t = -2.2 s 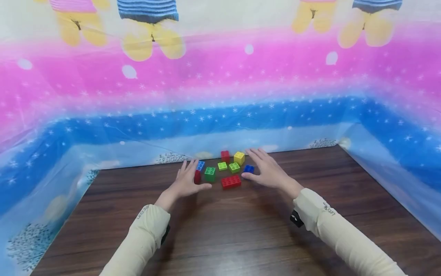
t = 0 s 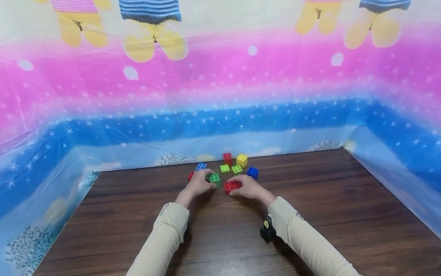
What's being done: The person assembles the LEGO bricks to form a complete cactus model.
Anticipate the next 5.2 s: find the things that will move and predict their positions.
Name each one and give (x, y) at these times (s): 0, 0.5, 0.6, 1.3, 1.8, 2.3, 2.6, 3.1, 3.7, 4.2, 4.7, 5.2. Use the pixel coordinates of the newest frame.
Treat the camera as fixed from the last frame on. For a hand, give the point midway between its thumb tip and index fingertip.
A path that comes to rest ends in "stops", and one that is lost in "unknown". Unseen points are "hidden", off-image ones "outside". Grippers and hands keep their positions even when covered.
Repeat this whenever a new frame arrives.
dark green square brick: (215, 180) (216, 183) (216, 183) (219, 187) (221, 189) (221, 190) (221, 191) stops
long red brick: (233, 186) (233, 187) (233, 187) (234, 182) (233, 180) (230, 183) (228, 183) stops
left hand: (213, 178) (213, 180) (213, 181) (216, 186) stops
right hand: (224, 184) (223, 185) (223, 184) (224, 180) (222, 178) (219, 180) (218, 180) (216, 180) stops

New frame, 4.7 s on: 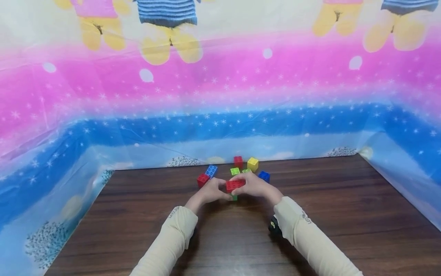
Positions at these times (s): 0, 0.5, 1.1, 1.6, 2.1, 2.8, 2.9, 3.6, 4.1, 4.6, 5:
dark green square brick: (234, 197) (233, 198) (235, 198) (236, 198) (236, 199) (243, 199) stops
long red brick: (236, 186) (236, 186) (237, 187) (237, 187) (238, 187) (238, 187) (238, 187) (244, 186) stops
left hand: (229, 190) (229, 190) (229, 190) (230, 191) (230, 191) (223, 181) (226, 180) (236, 172) (240, 171) (242, 172) (244, 171)
right hand: (226, 185) (225, 185) (227, 184) (230, 185) (230, 184) (231, 185) (231, 185) (237, 182) (239, 185) stops

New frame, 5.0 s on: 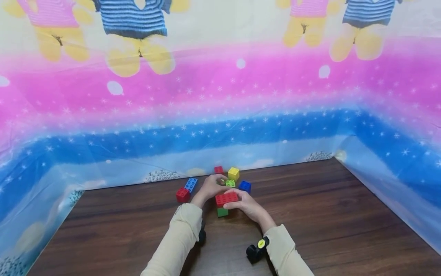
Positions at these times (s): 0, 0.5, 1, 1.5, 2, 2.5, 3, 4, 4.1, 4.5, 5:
lime green square brick: (230, 184) (231, 185) (229, 185) (220, 183) (212, 183) (210, 189) (211, 195) (216, 195) stops
left hand: (225, 181) (225, 182) (224, 183) (216, 180) (209, 179) (206, 186) (207, 190) (213, 191) stops

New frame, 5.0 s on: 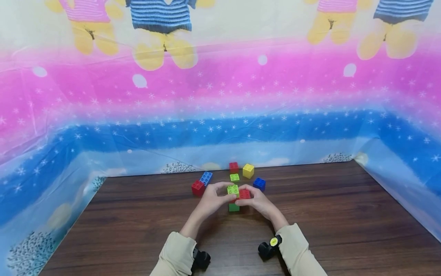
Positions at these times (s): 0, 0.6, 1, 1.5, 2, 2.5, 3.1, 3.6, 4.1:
left hand: (231, 186) (231, 188) (232, 188) (232, 189) (232, 189) (232, 189) (231, 188) (223, 181) (213, 181)

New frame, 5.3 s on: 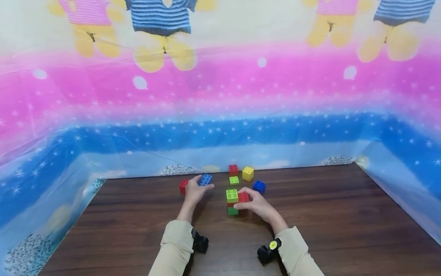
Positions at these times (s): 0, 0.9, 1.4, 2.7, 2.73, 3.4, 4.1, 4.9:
long light blue brick: (205, 180) (205, 181) (207, 183) (208, 178) (208, 178) (218, 187) (220, 188) (225, 189)
left hand: (204, 177) (203, 179) (206, 181) (207, 176) (208, 177) (219, 185) (221, 185) (226, 187)

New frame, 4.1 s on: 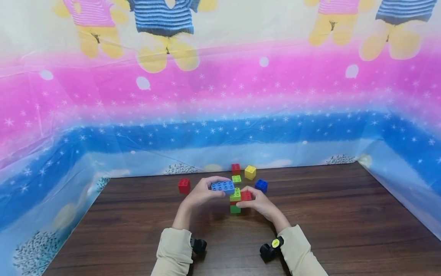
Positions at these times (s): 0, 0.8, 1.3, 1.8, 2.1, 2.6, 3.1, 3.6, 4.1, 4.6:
left hand: (223, 184) (229, 186) (229, 185) (230, 185) stops

